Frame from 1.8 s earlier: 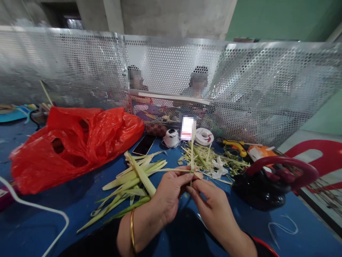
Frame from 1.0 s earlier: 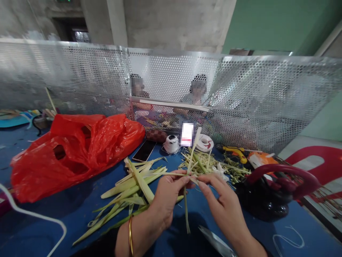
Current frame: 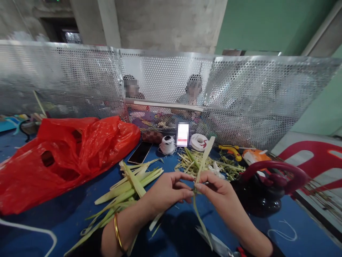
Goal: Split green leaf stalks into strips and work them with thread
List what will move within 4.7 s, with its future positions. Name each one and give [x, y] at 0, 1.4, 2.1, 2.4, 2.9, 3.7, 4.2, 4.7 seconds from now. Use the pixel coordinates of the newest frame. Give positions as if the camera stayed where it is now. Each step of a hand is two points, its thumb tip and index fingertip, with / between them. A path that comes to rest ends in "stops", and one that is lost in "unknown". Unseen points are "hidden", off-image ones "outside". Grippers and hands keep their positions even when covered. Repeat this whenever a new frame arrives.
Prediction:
pale green woven leaf strips: [195, 188] [184, 182] [190, 190] [195, 200] [173, 185] [182, 186] [187, 187] [184, 183]
left hand: [196, 194]/[195, 183] [188, 177]/[186, 178] [196, 189]/[195, 191] [201, 204]/[200, 209] [181, 172]/[182, 175] [186, 178]/[187, 179] [191, 180]/[192, 183] [187, 178]/[188, 179]
right hand: [196, 183]/[199, 191] [188, 189]/[192, 198] [198, 183]/[195, 184] [192, 194]/[192, 204] [181, 207]/[170, 202] [195, 192]/[193, 195] [196, 182]/[195, 188] [190, 179]/[191, 186]

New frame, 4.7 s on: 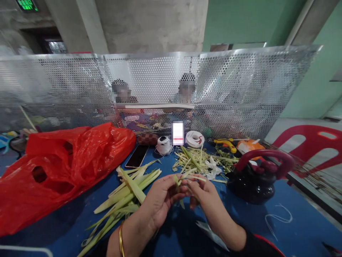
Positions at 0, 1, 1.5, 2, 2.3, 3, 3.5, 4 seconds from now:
pale green woven leaf strips: [180, 181] [190, 196] [181, 183] [184, 186] [185, 187] [188, 188] [186, 186] [185, 184]
left hand: [182, 176]/[183, 178] [198, 192]/[196, 199] [186, 180]/[184, 185] [192, 189]/[191, 193] [188, 193]/[190, 196] [190, 199]/[193, 194] [190, 193]/[191, 192] [188, 190]/[189, 191]
right hand: [184, 178]/[187, 184] [191, 178]/[190, 187] [192, 187]/[184, 189] [186, 190]/[184, 191] [187, 190]/[189, 198] [189, 184]/[189, 189] [200, 170]/[197, 173] [199, 177]/[198, 185]

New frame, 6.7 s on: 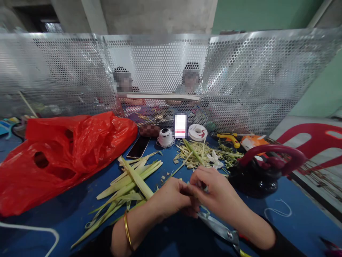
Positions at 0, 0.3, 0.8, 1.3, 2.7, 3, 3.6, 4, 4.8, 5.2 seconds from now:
pale green woven leaf strips: [191, 193] [198, 199] [192, 179] [195, 184] [190, 179] [177, 162] [177, 166] [177, 165] [182, 170] [183, 169]
left hand: [197, 207]/[200, 209] [203, 214]/[203, 215] [198, 184]/[199, 184] [202, 194]/[202, 191] [198, 185]/[196, 188] [184, 166]/[185, 161] [182, 164]/[185, 161] [183, 164]/[184, 161] [188, 166]/[183, 171] [184, 161]/[186, 169]
right hand: [193, 183]/[195, 190] [196, 169]/[198, 176] [210, 159]/[210, 166] [196, 163]/[200, 176] [199, 172]/[195, 170] [182, 183]/[180, 185] [178, 197]/[182, 205] [185, 191]/[190, 200] [197, 177]/[196, 185] [197, 176]/[196, 184]

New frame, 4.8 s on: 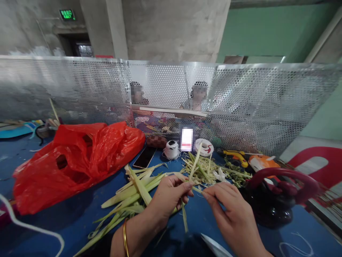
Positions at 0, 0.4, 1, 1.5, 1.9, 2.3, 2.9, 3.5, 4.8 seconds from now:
pale green woven leaf strips: [191, 185] [191, 183] [196, 192] [199, 198] [201, 204] [201, 205] [202, 208] [194, 188] [204, 199]
left hand: [197, 181]/[191, 185] [193, 175]/[194, 184] [201, 188]/[202, 194] [205, 195]/[205, 203] [209, 204]/[204, 210] [206, 209]/[204, 214] [212, 221]/[214, 230] [199, 185]/[199, 189] [207, 198]/[206, 216]
right hand: [206, 193]/[205, 202] [205, 193]/[204, 201] [205, 182]/[201, 186] [201, 184]/[202, 194] [203, 183]/[205, 194] [203, 190]/[202, 189] [200, 194]/[200, 202] [200, 193]/[203, 202] [204, 185]/[206, 195]

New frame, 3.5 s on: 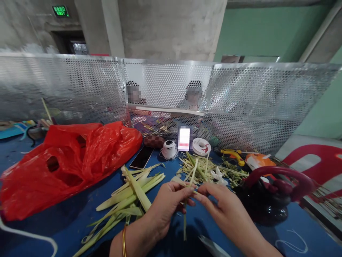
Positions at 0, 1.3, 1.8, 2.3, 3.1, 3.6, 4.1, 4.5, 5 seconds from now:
pale green woven leaf strips: [191, 189] [201, 200] [189, 183] [188, 184] [185, 181] [189, 183] [190, 187] [188, 188] [194, 194]
left hand: [196, 185]/[196, 190] [204, 198]/[203, 217] [193, 184]/[195, 183] [194, 184]/[193, 182] [188, 178]/[190, 177] [193, 181]/[190, 184] [194, 185]/[190, 185] [191, 184]/[189, 183] [198, 197]/[194, 190]
right hand: [197, 193]/[201, 202] [202, 186]/[203, 196] [209, 185]/[208, 189] [188, 200]/[187, 211] [192, 202]/[193, 216] [198, 192]/[195, 187] [199, 195]/[199, 206] [195, 198]/[192, 207] [199, 185]/[201, 195]

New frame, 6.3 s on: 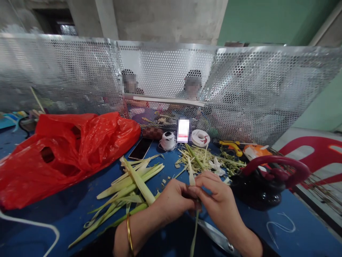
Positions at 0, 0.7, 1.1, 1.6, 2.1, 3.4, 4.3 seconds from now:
pale green woven leaf strips: [194, 191] [193, 181] [197, 191] [188, 174] [190, 177] [190, 178] [195, 180]
left hand: [198, 208]/[205, 211] [193, 182]/[197, 181] [201, 192]/[200, 193] [191, 173]/[190, 172] [197, 179]/[193, 177] [194, 175]/[190, 172] [199, 184]/[192, 179]
right hand: [192, 185]/[194, 196] [203, 170]/[202, 181] [198, 177]/[201, 183] [203, 181]/[200, 181] [191, 187]/[189, 193] [195, 189]/[191, 196] [196, 176]/[196, 184]

